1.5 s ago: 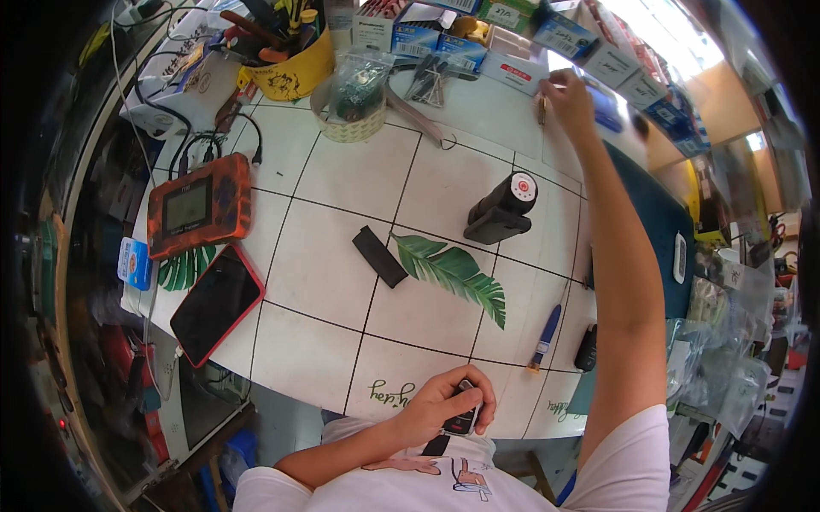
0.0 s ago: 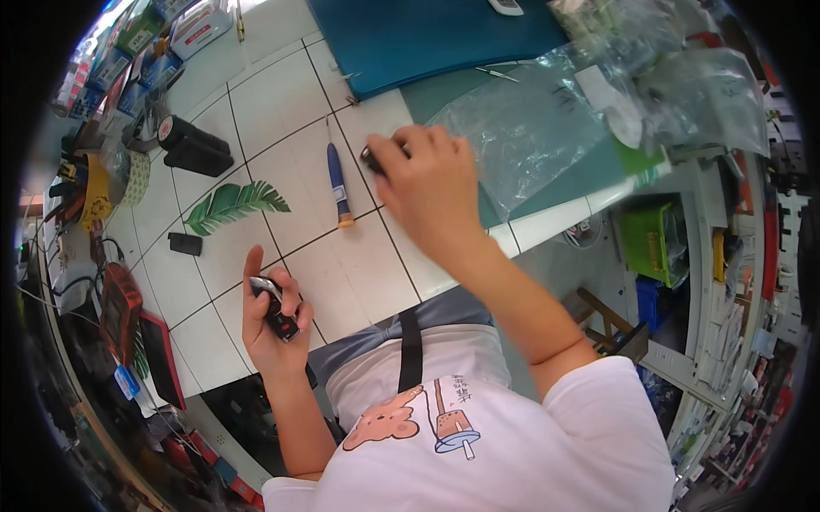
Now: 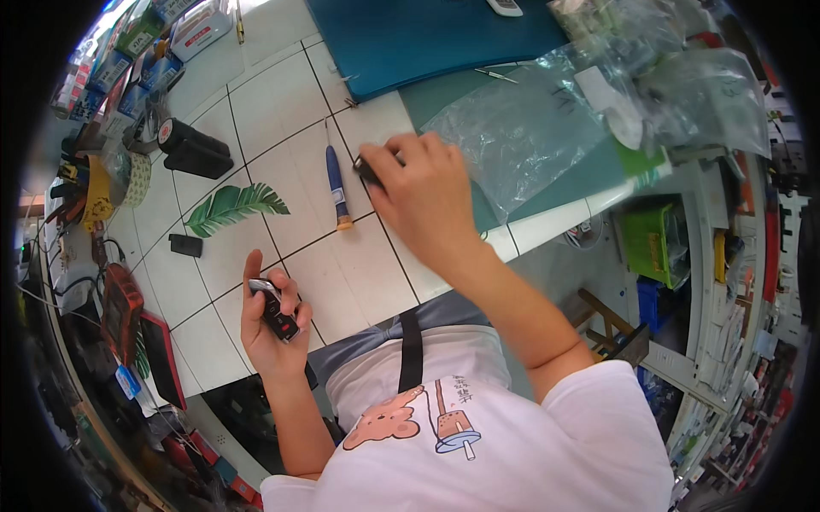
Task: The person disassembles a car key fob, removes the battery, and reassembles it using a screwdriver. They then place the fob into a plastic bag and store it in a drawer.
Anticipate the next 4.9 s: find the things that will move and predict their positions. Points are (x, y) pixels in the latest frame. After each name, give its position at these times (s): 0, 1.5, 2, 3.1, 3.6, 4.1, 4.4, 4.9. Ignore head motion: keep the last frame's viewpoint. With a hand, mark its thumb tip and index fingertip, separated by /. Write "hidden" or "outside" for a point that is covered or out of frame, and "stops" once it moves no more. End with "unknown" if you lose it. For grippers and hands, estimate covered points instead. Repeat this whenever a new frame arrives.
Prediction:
black key fob with chrome trim: (273, 308) (295, 305) (250, 297) (274, 279) (275, 282) (324, 195) (326, 187) (311, 223)
rounded black key fob: (372, 170) (271, 291) (224, 302) (241, 291) (240, 305) (245, 292) (246, 270) (256, 272)
large clear plastic bag: (525, 131) (643, 14) hidden hidden hidden hidden hidden hidden
left hand: (253, 297)/(255, 247) (243, 270)/(265, 248) (211, 268)/(218, 263) (211, 265)/(234, 252) (205, 275)/(231, 260) (238, 266)/(241, 236) (256, 247)/(251, 233) (267, 250)/(261, 237)

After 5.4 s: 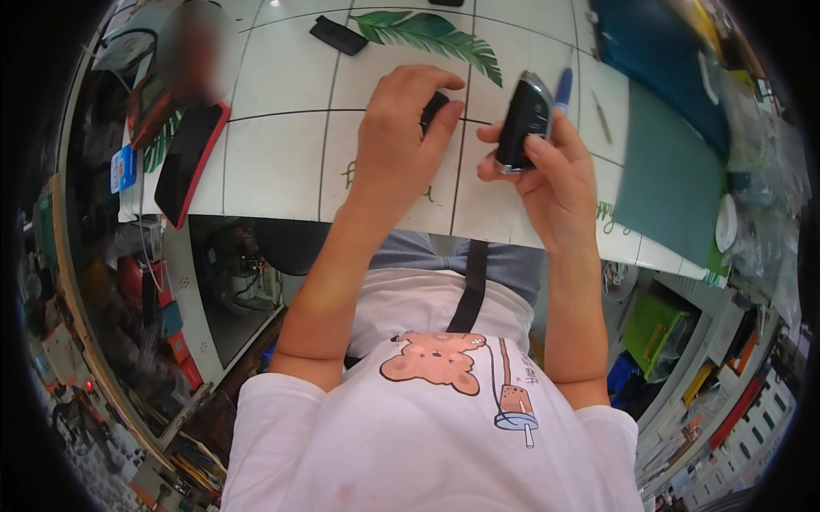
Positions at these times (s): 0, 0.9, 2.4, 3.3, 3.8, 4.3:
black key fob with chrome trim: (524, 122) (605, 95) (736, 120) (739, 126) (741, 151) (748, 214)
rounded black key fob: (434, 113) (616, 89) (727, 141) (723, 139) (725, 166) (730, 233)
left hand: (455, 104)/(454, 82) (621, 125)/(641, 76) outside outside outside outside
right hand: (535, 137)/(516, 104) (648, 109)/(602, 98) (748, 113)/(710, 102) (744, 109)/(707, 101) (747, 139)/(715, 128) (758, 206)/(728, 186)

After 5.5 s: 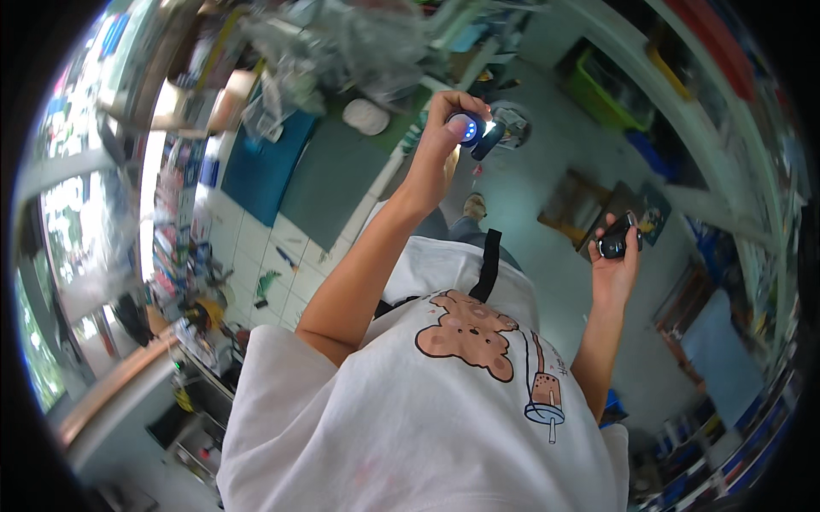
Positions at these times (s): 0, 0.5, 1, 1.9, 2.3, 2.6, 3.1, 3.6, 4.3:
black key fob with chrome trim: (628, 230) (648, 296) (721, 284) (770, 269) (774, 253) (775, 243) (784, 226) (793, 206) (786, 210)
rounded black key fob: (612, 241) (636, 300) (715, 289) (769, 274) (772, 257) (775, 249) (785, 232) (793, 218) (779, 221)
black flashlight device with round white top: (473, 132) (656, 115) (711, 68) hidden hidden hidden hidden hidden hidden
left hand: (455, 124)/(471, 107) (633, 110)/(639, 102) (692, 70)/(695, 66) unknown
right hand: (633, 230)/(627, 213) (658, 299)/(654, 286) (729, 295)/(724, 274) (777, 288)/(774, 262) (779, 264)/(777, 247) (782, 249)/(779, 236) (791, 232)/(787, 220) (799, 227)/(797, 207) (786, 235)/(785, 221)

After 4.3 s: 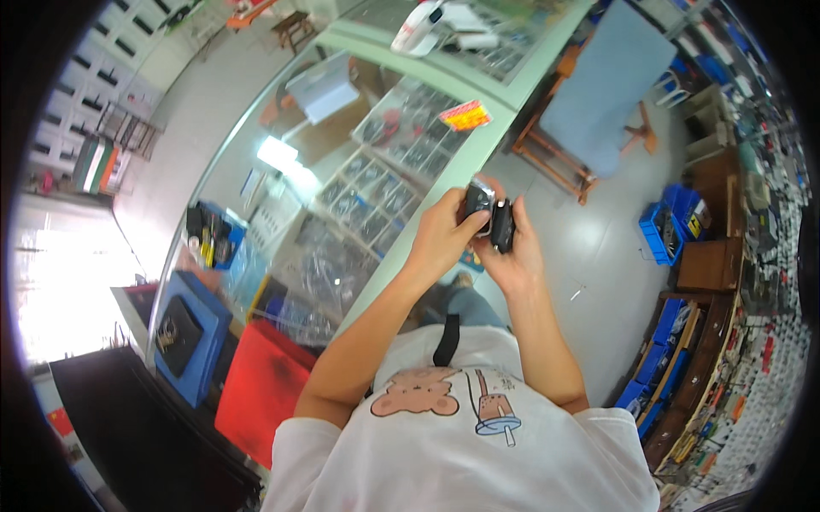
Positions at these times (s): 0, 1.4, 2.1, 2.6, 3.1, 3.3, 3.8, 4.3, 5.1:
black key fob with chrome trim: (479, 205) outside outside hidden hidden hidden hidden hidden outside
rounded black key fob: (502, 225) (710, 156) (624, 44) (555, 33) (523, 34) (515, 36) (516, 40) (518, 33) (518, 33)
left hand: (482, 207)/(472, 192) outside outside outside outside stops
right hand: (525, 196)/(495, 179) (691, 178)/(680, 172) (625, 75)/(620, 78) (560, 63)/(556, 66) (523, 57)/(519, 62) (514, 59)/(511, 63) (515, 70)/(515, 64) (536, 69)/(528, 54) (553, 67)/(547, 57)

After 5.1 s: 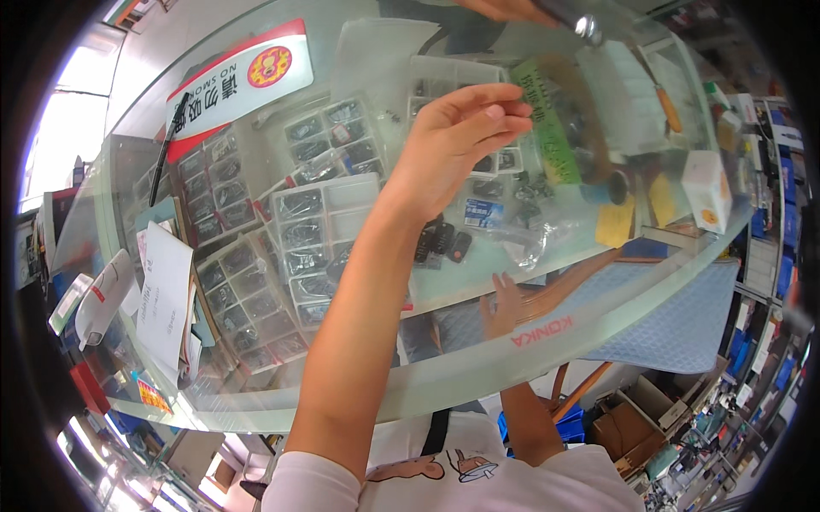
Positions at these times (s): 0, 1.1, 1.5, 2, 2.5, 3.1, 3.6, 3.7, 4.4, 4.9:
left hand: (500, 106)/(512, 94) (661, 388)/(687, 343) (539, 495)/(561, 485) (472, 391)/(486, 368) (556, 482)/(572, 476) (475, 487)/(482, 474) (509, 486)/(522, 474) (504, 490)/(518, 478) (469, 495)/(476, 483) (477, 493)/(485, 481)
right hand: (484, 298)/(497, 275) (419, 480)/(429, 479) outside outside (522, 502)/(524, 502) (520, 501)/(523, 497) (526, 510)/(528, 509) (527, 509)/(530, 507) (525, 509)/(528, 505) (508, 509)/(511, 506)

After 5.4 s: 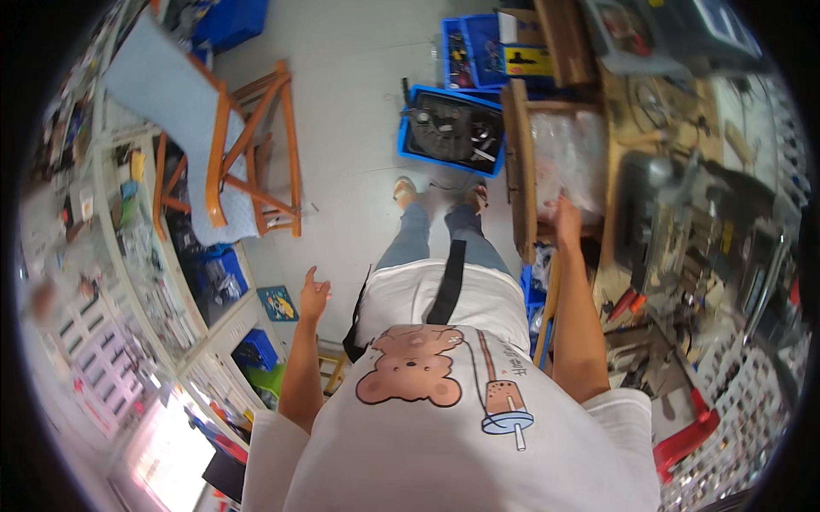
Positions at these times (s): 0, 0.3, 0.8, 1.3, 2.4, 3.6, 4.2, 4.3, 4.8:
small clear zip bag: (556, 196) (570, 189) hidden hidden (585, 152) (188, 336) (131, 301) (130, 288) (131, 292)
left hand: (327, 283)/(313, 266) (353, 263)/(341, 243) (388, 233)/(377, 217) (369, 247)/(355, 234) (297, 347)/(299, 344) (191, 343)/(190, 342) (129, 309)/(131, 309) (127, 297)/(129, 295) (134, 294)/(136, 291)
right hand: (554, 200)/(550, 201) (564, 195)/(565, 198) (565, 189)/(572, 187) (574, 194)/(579, 192) (587, 163)/(589, 165) (179, 324)/(184, 324) (133, 297)/(136, 294) (132, 288)/(134, 286) (136, 302)/(127, 293)

